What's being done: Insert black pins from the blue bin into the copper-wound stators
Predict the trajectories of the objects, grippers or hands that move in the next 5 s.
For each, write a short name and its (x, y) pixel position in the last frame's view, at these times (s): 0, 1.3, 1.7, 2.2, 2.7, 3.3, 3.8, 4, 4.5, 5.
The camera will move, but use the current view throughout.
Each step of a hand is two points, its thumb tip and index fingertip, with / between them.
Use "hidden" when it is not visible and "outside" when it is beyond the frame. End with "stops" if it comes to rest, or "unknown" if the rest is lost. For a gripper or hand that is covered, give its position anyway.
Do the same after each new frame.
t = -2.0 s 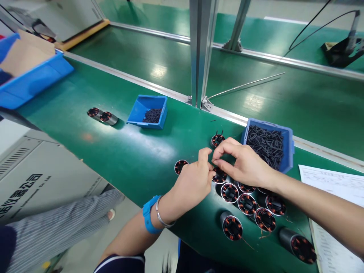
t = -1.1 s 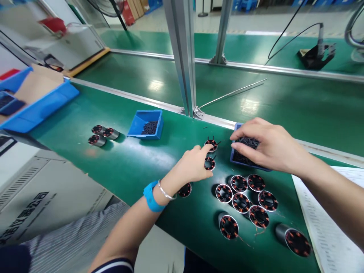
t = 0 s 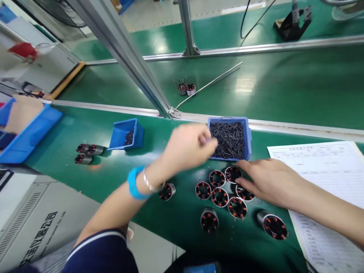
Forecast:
copper-wound stator: (217, 179) (202, 180) (199, 179) (200, 182) (197, 179) (207, 181) stops
left hand: (212, 134)/(207, 131) (202, 174)/(202, 155) (200, 187)/(193, 162) (201, 187)/(197, 169) (197, 178)/(193, 159) (212, 176)/(215, 175) (214, 173)/(216, 176) (213, 173)/(213, 179) stops
right hand: (239, 174)/(240, 170) (204, 182)/(206, 180) (203, 184)/(196, 176) (199, 162)/(200, 166) (261, 175)/(256, 171) (227, 146)/(224, 138) (217, 150)/(216, 151) (210, 165)/(205, 166) (208, 163)/(199, 162) (208, 161)/(198, 161)

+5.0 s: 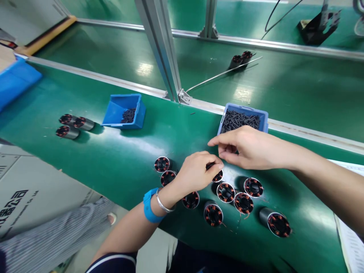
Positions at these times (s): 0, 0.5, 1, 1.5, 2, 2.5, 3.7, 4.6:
left hand: (222, 165)/(219, 172) (222, 166)/(221, 171) (219, 170)/(221, 167) (213, 164)/(215, 166) (215, 162)/(216, 165) (213, 169)/(214, 167) (212, 164)/(211, 169) (213, 166)/(213, 163)
right hand: (222, 152)/(208, 151) (227, 152)/(209, 148) (226, 143)/(217, 138) (233, 130)/(231, 133) (219, 157)/(219, 161) (214, 162)/(218, 164) (217, 156)/(212, 161) (222, 159)/(214, 163)

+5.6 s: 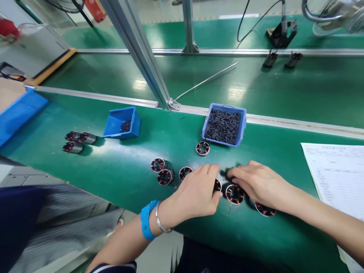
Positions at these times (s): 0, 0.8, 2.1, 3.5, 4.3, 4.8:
left hand: (218, 192)/(221, 171) (227, 185)/(223, 175) (220, 177)/(214, 162) (214, 170)/(214, 167) (213, 171)/(213, 156) (213, 170)/(213, 158)
right hand: (236, 177)/(230, 179) (227, 166)/(227, 173) (221, 171)/(216, 164) (222, 161)/(212, 166) (221, 162)/(218, 164) (216, 163)/(211, 167)

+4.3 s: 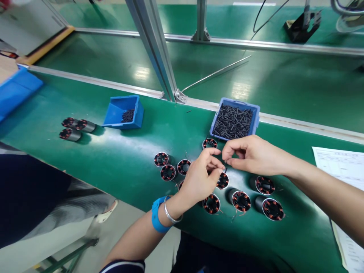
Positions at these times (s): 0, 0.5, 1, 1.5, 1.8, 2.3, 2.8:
left hand: (220, 170)/(221, 154) (219, 169)/(220, 157) (217, 172)/(219, 157) (215, 177)/(214, 157) (216, 173)/(214, 155) (217, 172)/(214, 155) (221, 179)/(213, 153)
right hand: (230, 161)/(226, 163) (225, 162)/(218, 166) (226, 164)/(229, 166) (225, 134)/(223, 132) (230, 128)/(230, 129) (219, 165)/(218, 167) (219, 168)/(220, 170)

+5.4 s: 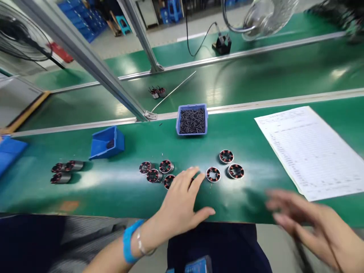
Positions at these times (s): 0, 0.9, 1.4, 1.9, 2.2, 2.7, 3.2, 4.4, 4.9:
copper-wound stator: (226, 157) (196, 160) (189, 159) stops
copper-wound stator: (166, 166) (179, 163) hidden hidden hidden hidden hidden hidden hidden
left hand: (209, 211)/(203, 176) (184, 166)/(186, 148) (199, 167)/(192, 148) (201, 165)/(188, 162) (200, 164)/(189, 162) (198, 162)/(192, 157) (189, 151)/(191, 152) (190, 151)/(189, 155) (187, 155)/(187, 156)
right hand: (267, 212)/(262, 191) (192, 163)/(193, 160) (190, 148)/(192, 150) (198, 156)/(200, 160) (197, 147)/(202, 150) (186, 126)/(185, 128) (186, 124)/(186, 125) (184, 145)/(180, 147) (188, 125)/(186, 121)

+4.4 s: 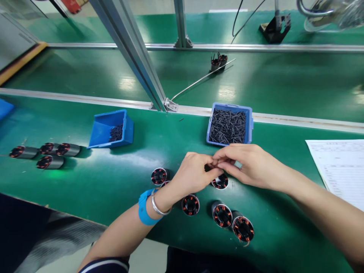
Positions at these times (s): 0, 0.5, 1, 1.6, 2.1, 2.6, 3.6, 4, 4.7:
left hand: (223, 169)/(220, 174) (217, 172)/(217, 174) (218, 169)/(219, 170) (219, 169)/(216, 171) (230, 177)/(229, 169) (231, 175)/(231, 176) (205, 182)/(201, 172) (206, 181)/(197, 172) (210, 175)/(207, 168)
right hand: (221, 163)/(214, 162) (223, 132)/(219, 125) (222, 152)/(223, 154) (218, 162)/(215, 166) (236, 165)/(234, 161) (238, 167)/(238, 164) (225, 137)/(222, 137) (204, 170)/(207, 173) (220, 127)/(217, 123)

